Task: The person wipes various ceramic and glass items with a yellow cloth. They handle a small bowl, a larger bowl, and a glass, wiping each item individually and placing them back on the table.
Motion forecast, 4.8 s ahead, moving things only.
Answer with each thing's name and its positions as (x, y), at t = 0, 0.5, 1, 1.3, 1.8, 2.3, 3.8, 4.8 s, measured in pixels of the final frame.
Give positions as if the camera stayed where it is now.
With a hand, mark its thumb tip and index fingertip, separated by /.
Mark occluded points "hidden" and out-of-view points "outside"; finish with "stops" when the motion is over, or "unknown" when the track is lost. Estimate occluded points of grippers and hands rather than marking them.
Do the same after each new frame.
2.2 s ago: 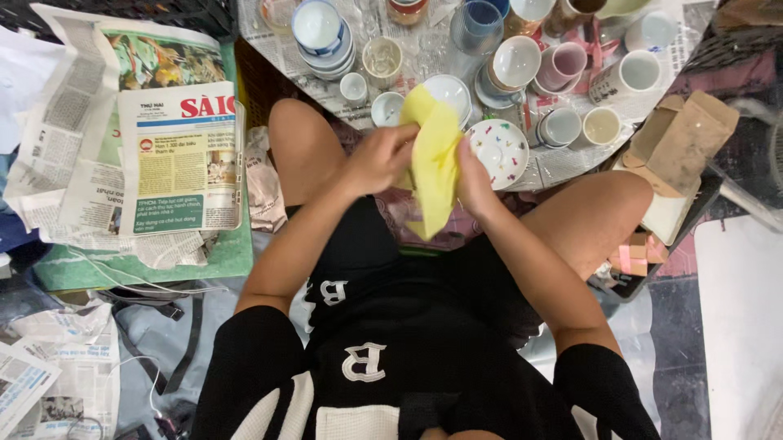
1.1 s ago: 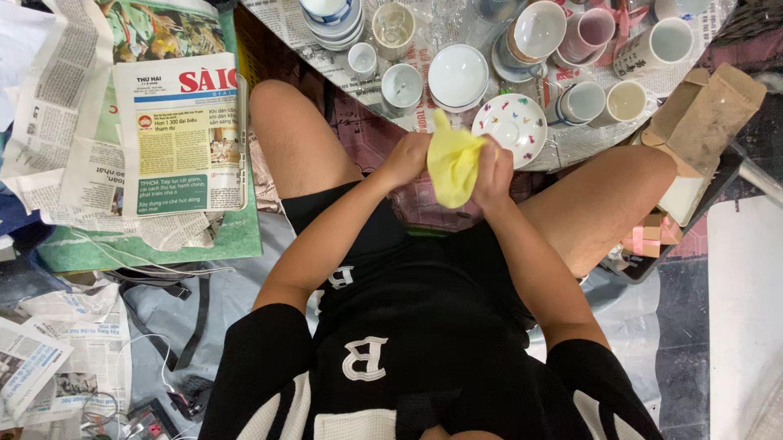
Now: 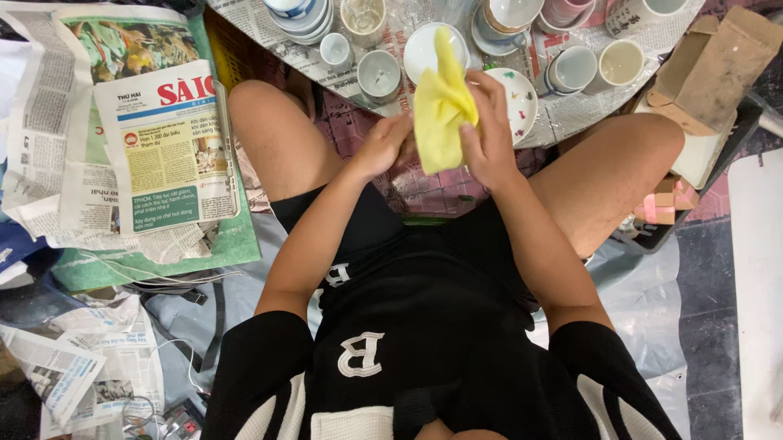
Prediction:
yellow cloth: (442, 108) (433, 127) (448, 130) (452, 126) (446, 122) (454, 122) (453, 122) (447, 128)
small clear glass: hidden hidden (419, 129) (424, 125) (417, 122) (424, 123) (422, 125) (408, 114)
left hand: (411, 114)/(423, 136) (415, 125)/(427, 122) (429, 138)/(424, 115) (427, 138)/(425, 112) (420, 127)/(426, 110) (429, 142)/(428, 107) (423, 144)/(429, 111) (406, 121)/(412, 88)
right hand: (463, 123)/(460, 85) (448, 128)/(453, 112) (462, 110)/(462, 111) (470, 109)/(469, 110) (461, 123)/(466, 115) (475, 107)/(472, 108) (472, 117)/(473, 113) (474, 129)/(465, 100)

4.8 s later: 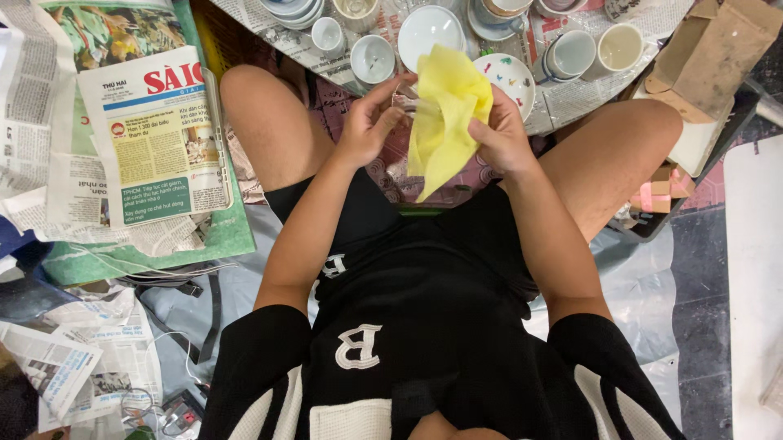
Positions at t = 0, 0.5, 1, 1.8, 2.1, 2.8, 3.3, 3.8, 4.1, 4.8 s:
yellow cloth: (445, 116) (434, 139) (431, 164) (425, 151) (444, 182) (443, 114) (436, 124) (455, 125) (447, 125) (442, 138)
small clear glass: (405, 103) (409, 107) (419, 123) (412, 125) (426, 136) (397, 113) (412, 110) (431, 117) (418, 106) (420, 112)
left hand: (403, 110)/(408, 75) (413, 113)/(419, 87) (430, 143)/(425, 109) (428, 123)/(404, 139) (437, 142)/(417, 140) (381, 107)/(394, 115) (404, 101)/(420, 114) (432, 132)/(429, 104) (420, 112)/(422, 91) (397, 92)/(415, 112)
right hand: (473, 117)/(463, 86) (456, 117)/(447, 107) (436, 153)/(426, 135) (425, 151)/(430, 122) (434, 168)/(430, 153) (494, 89)/(460, 85) (447, 125)/(450, 95) (472, 97)/(468, 84) (470, 105)/(465, 74) (452, 129)/(455, 84)

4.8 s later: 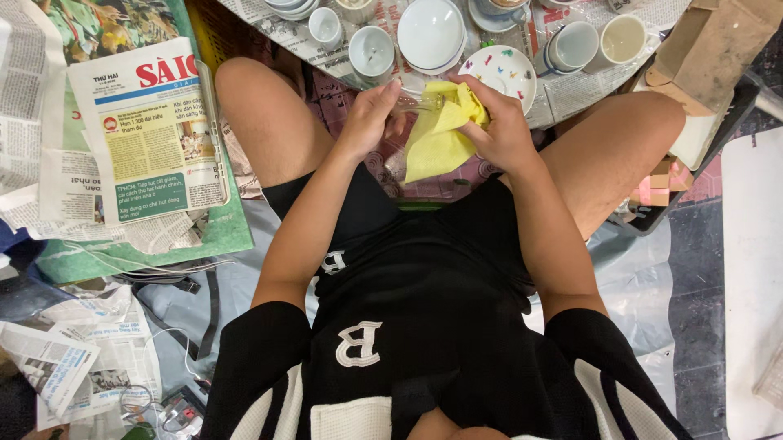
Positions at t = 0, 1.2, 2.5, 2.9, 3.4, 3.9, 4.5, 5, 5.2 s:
yellow cloth: (442, 131) (427, 157) (435, 149) (437, 180) (439, 117) (456, 127) (460, 110) (440, 127) (437, 125)
small clear glass: (418, 104) (418, 124) (418, 129) (414, 138) (400, 95) (433, 107) (443, 116) (419, 111) (421, 112)
left hand: (395, 83)/(413, 104) (432, 137)/(436, 105) (437, 139)/(415, 127) (428, 154)/(412, 131) (391, 88)/(402, 90) (429, 116)/(426, 100) (441, 133)/(426, 110) (411, 103)/(415, 99) (407, 100)/(413, 100)
right hand: (452, 122)/(456, 76) (426, 155)/(429, 136) (427, 155)/(431, 135) (438, 151)/(422, 144) (482, 93)/(456, 82) (467, 101)/(471, 73) (491, 100)/(488, 55) (478, 108)/(490, 87) (479, 99)/(487, 94)

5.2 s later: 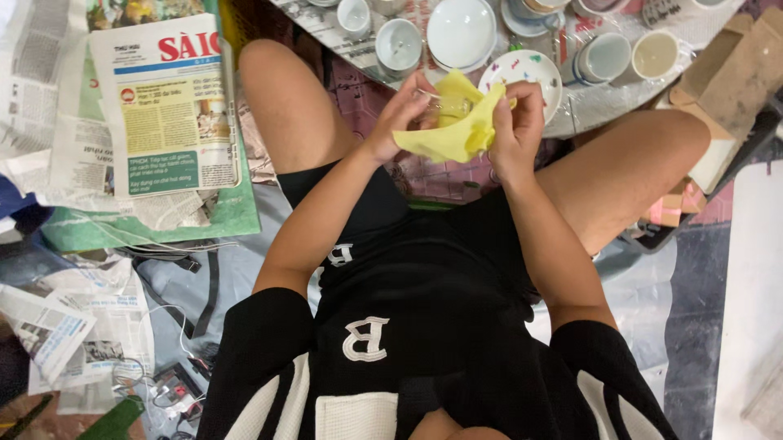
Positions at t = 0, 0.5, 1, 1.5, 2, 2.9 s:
yellow cloth: (455, 122) (465, 120) (451, 140) (468, 131) (468, 134) (458, 126)
small clear glass: (440, 109) (441, 122) (424, 110) (444, 128) (443, 123) (438, 108)
left hand: (427, 96)/(433, 95) (440, 114)/(445, 111) (425, 114)/(429, 100) (457, 142)/(452, 114) (456, 134)/(447, 102) (446, 113)/(445, 108)
right hand: (500, 99)/(508, 95) (513, 106)/(518, 79) (485, 126)/(480, 103) (504, 93)/(500, 100) (506, 92)/(502, 101) (488, 94)/(490, 99)

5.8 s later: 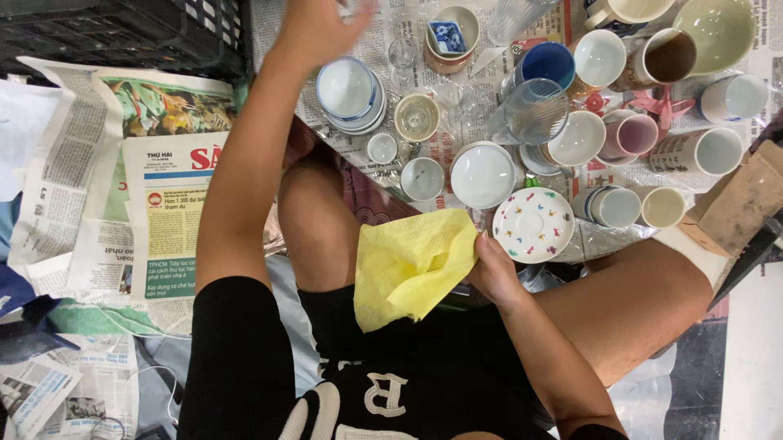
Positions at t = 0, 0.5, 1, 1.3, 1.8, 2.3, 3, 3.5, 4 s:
yellow cloth: (412, 264) (409, 277) (410, 265) (430, 252) (465, 264) (453, 261) (456, 248) (481, 243) (482, 235)
slim clear shot glass: (403, 56) (400, 57) (323, 103) (393, 293) (431, 234) (433, 255) (445, 244) (453, 237) (449, 247)
left hand: (370, 19)/(353, 2) (395, 75)/(409, 40) (298, 86)/(283, 81) (407, 295)/(420, 260) (452, 251)/(452, 216) (454, 275)/(439, 240) (433, 210)/(436, 239) (447, 225)/(439, 240) (461, 267)/(440, 239)
right hand: (484, 234)/(449, 230) (478, 243)/(447, 235) (487, 240)/(452, 227) (499, 234)/(469, 214) (456, 259)/(457, 236) (448, 274)/(454, 257) (457, 259)/(457, 249) (480, 239)/(474, 237) (488, 229)/(476, 237)

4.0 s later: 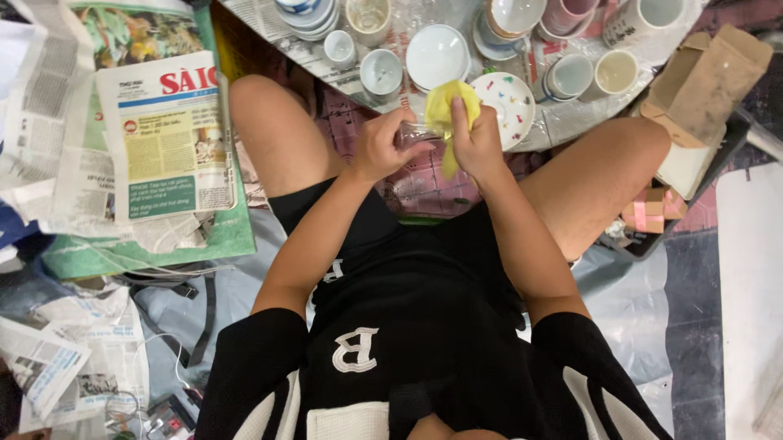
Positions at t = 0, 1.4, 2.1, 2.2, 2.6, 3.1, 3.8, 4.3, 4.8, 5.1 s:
yellow cloth: (451, 112) (460, 121) (463, 109) (466, 109) (464, 114) (438, 152) (427, 162) (437, 164) (485, 135) (476, 120)
slim clear shot glass: (422, 133) (429, 134) (435, 126) (438, 126) (437, 128) (414, 177) (408, 185) (421, 178) (452, 145) (443, 133)
roll of clear tape: hidden hidden hidden hidden hidden hidden outside (130, 79) stops
left hand: (434, 146)/(411, 121) (420, 142)/(426, 144) (435, 145)/(428, 111) (436, 146)/(429, 108) (434, 152)/(428, 112) (253, 4)/(248, 4) (231, 16)/(220, 13) (314, 109)/(311, 100) (442, 144)/(450, 135) (439, 152)/(440, 121)
right hand: (456, 102)/(447, 118) (451, 129)/(455, 118) (463, 103)/(463, 102) (467, 99)/(463, 98) (467, 99)/(462, 98) (441, 142)/(434, 141) (425, 153)/(427, 159) (448, 147)/(436, 148) (479, 135)/(479, 131) (481, 113)/(476, 120)

